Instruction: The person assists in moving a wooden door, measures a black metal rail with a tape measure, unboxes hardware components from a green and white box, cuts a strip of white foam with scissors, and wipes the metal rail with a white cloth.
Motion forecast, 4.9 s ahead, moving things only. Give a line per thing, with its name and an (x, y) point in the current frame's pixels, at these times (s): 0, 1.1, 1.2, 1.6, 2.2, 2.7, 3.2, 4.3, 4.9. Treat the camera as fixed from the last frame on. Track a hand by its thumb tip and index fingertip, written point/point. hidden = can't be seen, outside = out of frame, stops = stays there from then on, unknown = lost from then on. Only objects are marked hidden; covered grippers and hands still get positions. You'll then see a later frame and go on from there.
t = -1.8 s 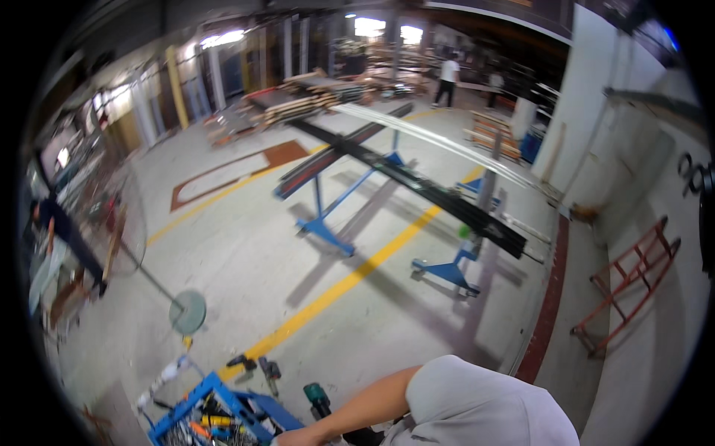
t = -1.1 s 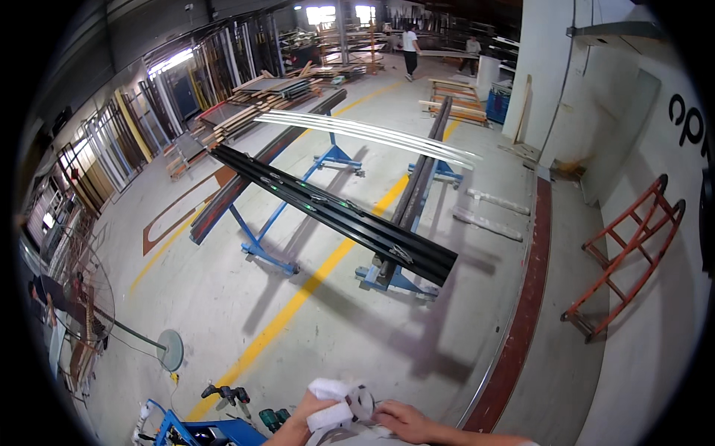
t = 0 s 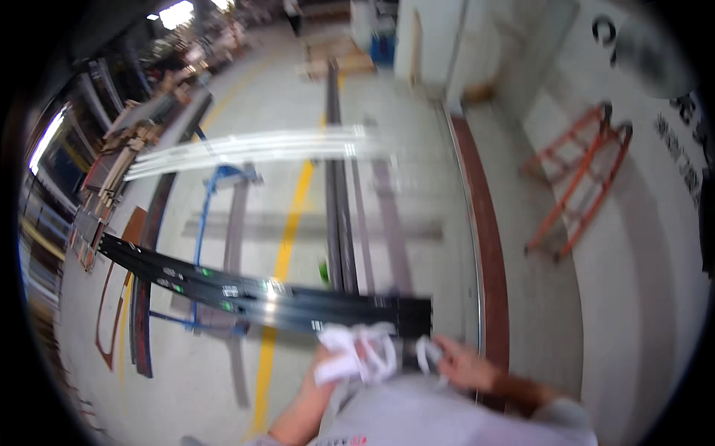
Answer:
bunch of white foam strips: (355, 352) (332, 367) (334, 369) (342, 370) (364, 360) (389, 341) (376, 336) (416, 340) (408, 352)
white foam strip: (426, 355) (450, 344) (448, 353) (428, 342) (420, 339) (422, 339) (414, 341) hidden (423, 330)
white foam strip: hidden hidden hidden hidden hidden hidden hidden (423, 310) (437, 310)
left hand: (350, 342)/(363, 334) (314, 365)/(319, 364) (320, 364)/(323, 366) (333, 366)/(335, 367) (363, 356)/(362, 352) (377, 331)/(380, 326) (361, 331)/(366, 329) (427, 360)/(424, 344) (412, 353)/(408, 343)
right hand: (440, 364)/(434, 343) (467, 351)/(469, 347) (463, 359)/(462, 352) (441, 346)/(440, 336) (432, 341)/(433, 332) (435, 345)/(432, 330) (434, 348)/(432, 336) (423, 320)/(415, 325) (441, 315)/(441, 307)

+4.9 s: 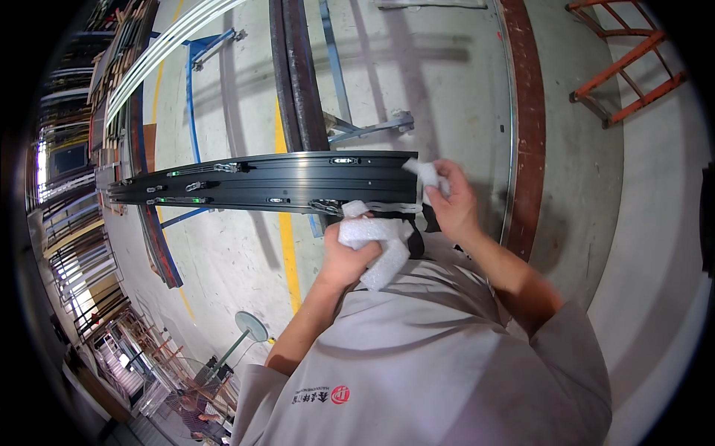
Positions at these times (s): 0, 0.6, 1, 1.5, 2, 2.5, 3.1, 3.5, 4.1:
bunch of white foam strips: (374, 240) (379, 208) (379, 195) (376, 197) (363, 196) (352, 197) (371, 194) (374, 201) (389, 199)
white foam strip: (427, 175) (415, 186) (411, 187) (410, 188) (408, 186) (394, 186) hidden hidden hidden
left hand: (378, 243)/(377, 226) (385, 230)/(383, 221) (399, 210)/(402, 197) (390, 215)/(402, 186) (377, 214)/(384, 185) (362, 213)/(368, 185) (370, 193)/(369, 171) (371, 190)/(373, 171) (381, 178)/(390, 186)
right hand: (431, 183)/(434, 170) (424, 193)/(423, 179) (421, 200)/(419, 174) (426, 203)/(422, 181) (420, 195)/(420, 180) (417, 192)/(417, 185) (395, 220)/(402, 198) (446, 205)/(440, 214) (385, 233)/(403, 200)

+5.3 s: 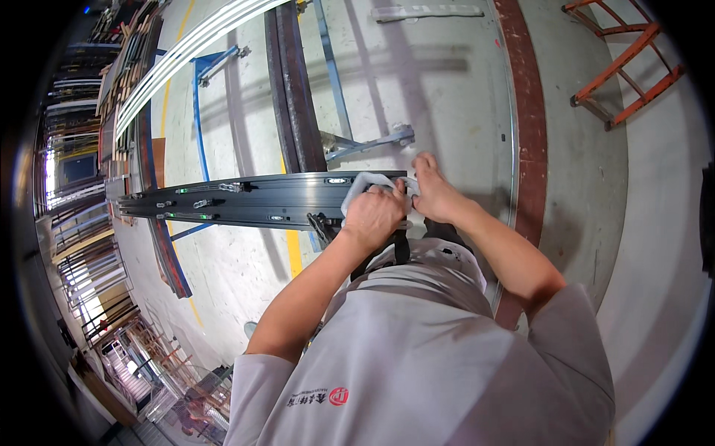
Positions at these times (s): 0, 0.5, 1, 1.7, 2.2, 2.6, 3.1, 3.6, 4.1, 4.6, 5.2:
bunch of white foam strips: (364, 190) (359, 189) (349, 192) (339, 195) (304, 232) (230, 302) (190, 330) (165, 329) (142, 297) (123, 257) (113, 232)
white foam strip: (410, 186) (414, 184) (403, 184) (389, 182) (335, 210) hidden hidden hidden hidden hidden hidden
left hand: (390, 207)/(395, 181) (385, 210)/(391, 184) (377, 210)/(381, 185) (363, 210)/(365, 182) (293, 224)/(303, 219) (219, 309)/(221, 300) (193, 327)/(200, 324) (165, 330)/(166, 325) (145, 299)/(144, 294) (127, 262)/(125, 256) (113, 237)/(113, 232)
right hand: (417, 192)/(415, 163) (419, 192)/(419, 177) (414, 192)/(413, 179) (412, 189)/(409, 182) (319, 260)/(311, 211) (249, 304)/(238, 294) (195, 342)/(198, 342) (171, 339)/(167, 332) (140, 303)/(139, 297) (119, 258)/(122, 255) (114, 235)/(113, 231)

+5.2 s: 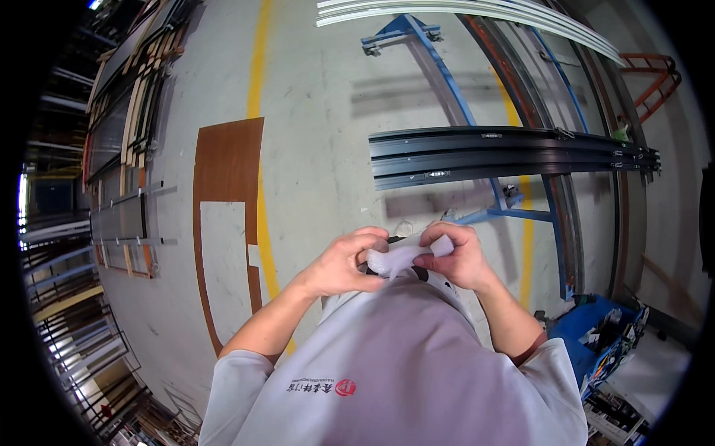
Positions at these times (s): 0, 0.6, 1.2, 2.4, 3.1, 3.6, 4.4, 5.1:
bunch of white foam strips: (404, 255) (396, 173) (395, 173) (399, 181) (410, 170) (408, 152) (418, 177) (419, 173)
white foam strip: hidden (371, 160) (385, 147) (395, 149) (389, 132) stops
white foam strip: hidden hidden hidden hidden (381, 155) (393, 146) (383, 179) (397, 169)
left hand: (381, 279)/(383, 259) (363, 174)/(367, 170) (373, 165)/(375, 155) (375, 166)/(377, 160) (378, 147)/(384, 157) (383, 136)/(397, 142) (374, 191)/(379, 176) (373, 185)/(377, 176)
right hand: (416, 262)/(424, 248) (406, 178)/(401, 163) (413, 175)/(391, 145) (409, 182)/(403, 152) (402, 168)/(405, 168) (402, 156)/(402, 155) (409, 183)/(406, 170) (430, 178)/(424, 169)

